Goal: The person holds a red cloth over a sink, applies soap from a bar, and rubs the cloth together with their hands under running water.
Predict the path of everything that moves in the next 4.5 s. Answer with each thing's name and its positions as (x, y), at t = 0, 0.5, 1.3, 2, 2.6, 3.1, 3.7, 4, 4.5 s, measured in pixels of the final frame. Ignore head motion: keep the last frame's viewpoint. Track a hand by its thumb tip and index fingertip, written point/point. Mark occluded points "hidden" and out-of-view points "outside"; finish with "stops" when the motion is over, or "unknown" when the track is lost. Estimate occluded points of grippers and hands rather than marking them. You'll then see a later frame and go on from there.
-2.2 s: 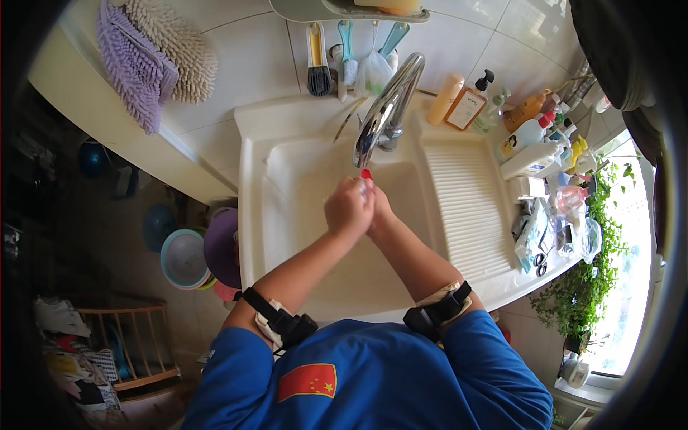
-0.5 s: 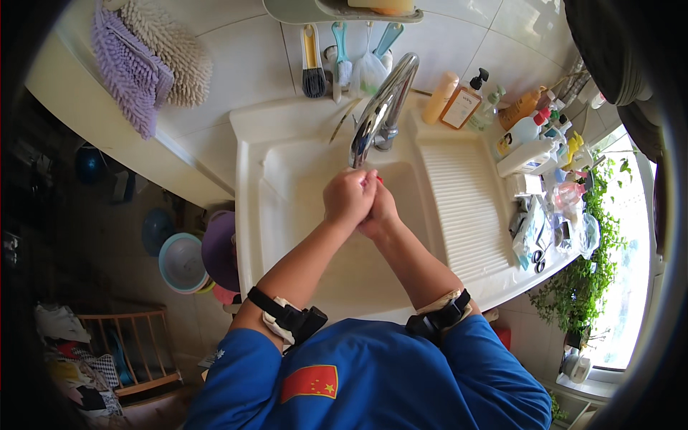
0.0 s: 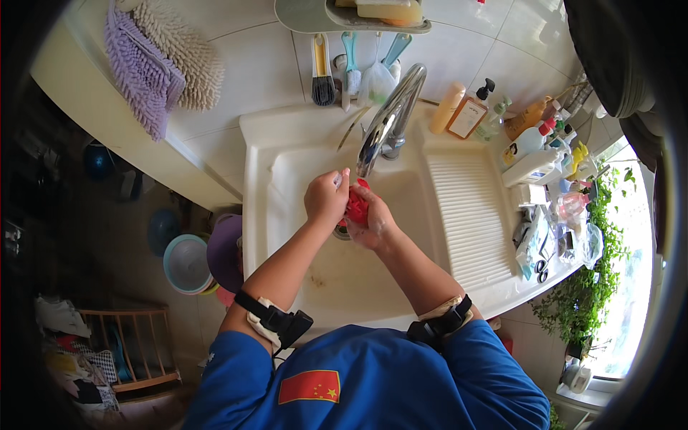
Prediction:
red cloth: (357, 204) (366, 191) (380, 200) (378, 191) hidden hidden (337, 226) (352, 227) (357, 211)
left hand: (346, 173)/(340, 188) (343, 181)/(352, 168) (371, 197)/(374, 170) (342, 211)/(347, 206) (387, 209)/(376, 212) (367, 201)/(357, 213) (321, 187)/(315, 211) (328, 239)/(331, 231) (326, 205)/(329, 215)
right hand: (360, 184)/(355, 194) (387, 176)/(354, 168) (368, 190)/(350, 183) (395, 167)/(376, 166) (369, 194)/(354, 197) (357, 203)/(347, 212) (344, 229)/(348, 224) (358, 207)/(364, 209) (373, 193)/(373, 198)

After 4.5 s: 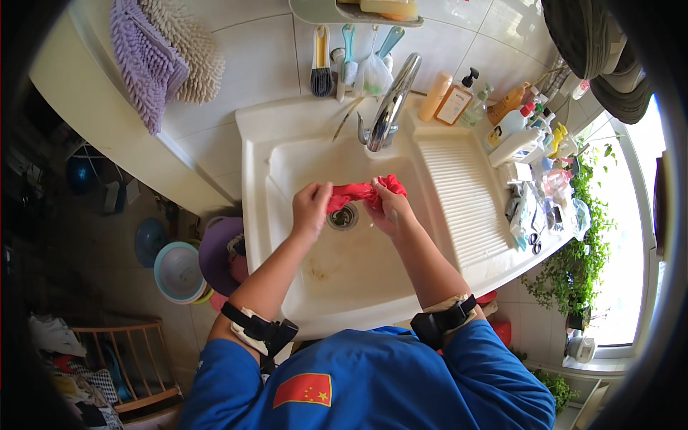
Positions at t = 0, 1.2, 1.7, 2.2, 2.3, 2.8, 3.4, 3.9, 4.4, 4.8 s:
red cloth: (361, 193) (360, 201) (384, 179) (389, 176) (386, 181) (379, 193) (353, 199) (371, 199) (379, 203) (383, 195)
left hand: (332, 189)/(334, 199) (349, 175)/(349, 177) (369, 189)/(374, 168) (383, 204)/(391, 180) (390, 205)/(399, 181) (352, 200)/(364, 188) (315, 170)/(317, 161) (359, 215)/(355, 206) (372, 197)/(362, 208) (383, 185)/(376, 194)
right hand: (374, 176)/(374, 181) (356, 182)/(347, 184) (374, 177)/(353, 171) (384, 175)/(366, 165) (385, 178)/(364, 167) (383, 176)/(376, 161) (357, 214)/(357, 198) (375, 189)/(371, 185) (389, 174)/(387, 189) (374, 187)/(362, 191)

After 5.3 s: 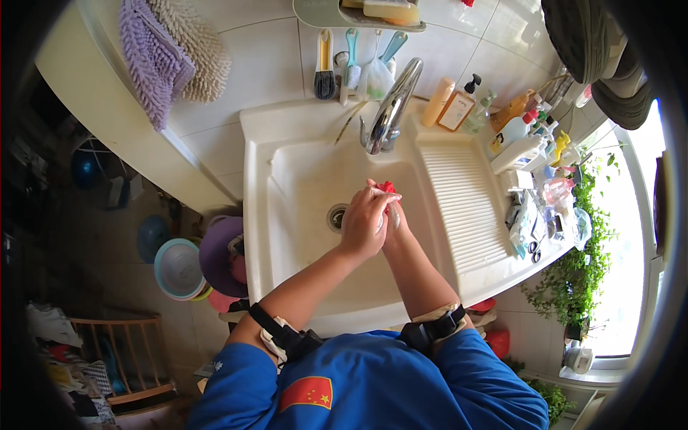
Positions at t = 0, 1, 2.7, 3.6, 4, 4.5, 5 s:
red cloth: (386, 189) (397, 204) (376, 199) (370, 206) (368, 204) (373, 214) (363, 201)
left hand: (383, 206)/(395, 196) (373, 218)/(387, 201) (344, 185)/(347, 196) (363, 184)/(362, 184) (330, 192)/(328, 206) (364, 228)/(366, 225) (386, 204)/(376, 213)
right hand: (381, 185)/(370, 185) (384, 192)/(386, 176) (378, 179)/(376, 188) (358, 193)/(355, 203) (377, 178)/(375, 186) (369, 192)/(373, 206) (376, 189)/(372, 197)

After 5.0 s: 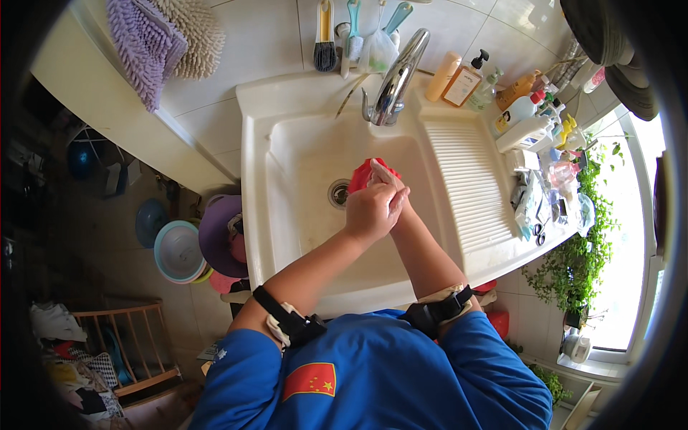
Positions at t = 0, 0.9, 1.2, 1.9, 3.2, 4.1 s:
red cloth: (365, 175) (383, 181) (381, 176) (356, 178) (367, 189) (371, 179)
left hand: (390, 179)/(379, 188) (369, 169)/(368, 167) (366, 166)/(368, 162) (333, 140)/(330, 156) (345, 157)/(338, 173) (320, 154)/(324, 167)
right hand: (380, 163)/(375, 171) (362, 172)/(357, 179) (362, 169)/(356, 178) (362, 168)/(358, 187) (371, 160)/(363, 174) (374, 173)/(371, 176)

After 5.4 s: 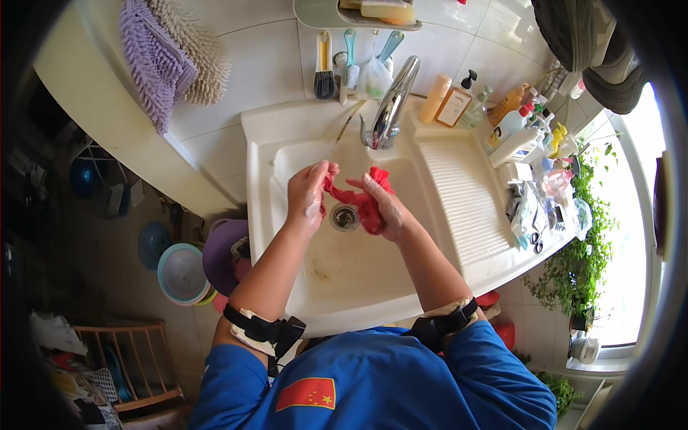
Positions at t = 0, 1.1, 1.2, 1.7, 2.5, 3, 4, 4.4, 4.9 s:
red cloth: (363, 201) (387, 182) (373, 186) (383, 194) (378, 192) (388, 191) (401, 190) (396, 196) (404, 189)
left hand: (325, 164)/(334, 167) (375, 190)/(376, 169) (352, 165)/(354, 146) (365, 182)/(373, 161) (368, 190)/(375, 172) (375, 205)/(375, 178) (390, 199)/(392, 178) (365, 201)/(383, 192) (385, 178)/(383, 171)
right hand: (365, 176)/(349, 186) (369, 180)/(361, 164) (365, 181)/(345, 172) (380, 179)/(350, 175) (387, 178)/(356, 170) (382, 182)/(364, 173) (402, 169)/(390, 161) (415, 177)/(410, 180) (401, 168)/(387, 177)

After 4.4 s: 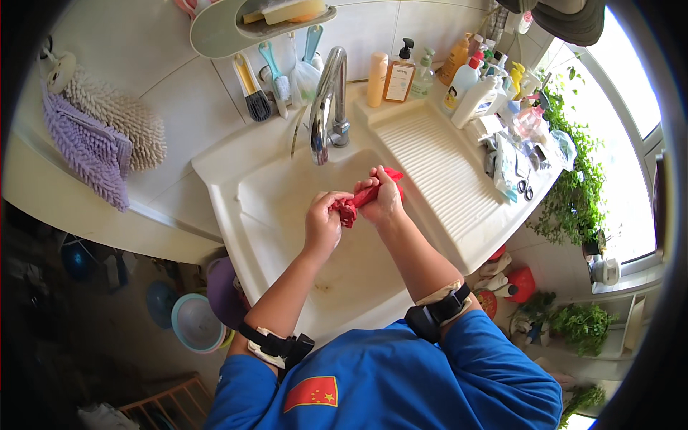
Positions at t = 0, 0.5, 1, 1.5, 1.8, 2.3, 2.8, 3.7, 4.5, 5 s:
red cloth: (364, 196) (370, 186) (362, 183) (355, 179) (354, 174) (362, 174) (358, 176) (373, 197) (345, 202) (341, 198)
left hand: (334, 211)/(349, 197) (346, 183)/(342, 176) (365, 189)/(357, 203) (352, 181)/(351, 168) (354, 196)/(356, 168) (362, 202)/(367, 173) (362, 203)/(368, 178) (345, 183)/(337, 162) (298, 135)/(306, 126) (321, 175)/(309, 162)
right hand: (380, 168)/(375, 173) (361, 165)/(350, 178) (345, 172)/(340, 186) (349, 170)/(330, 166) (364, 161)/(331, 160) (363, 159)/(338, 159) (367, 163)/(337, 163) (345, 185)/(334, 184) (340, 187)/(335, 195) (327, 183)/(321, 189)

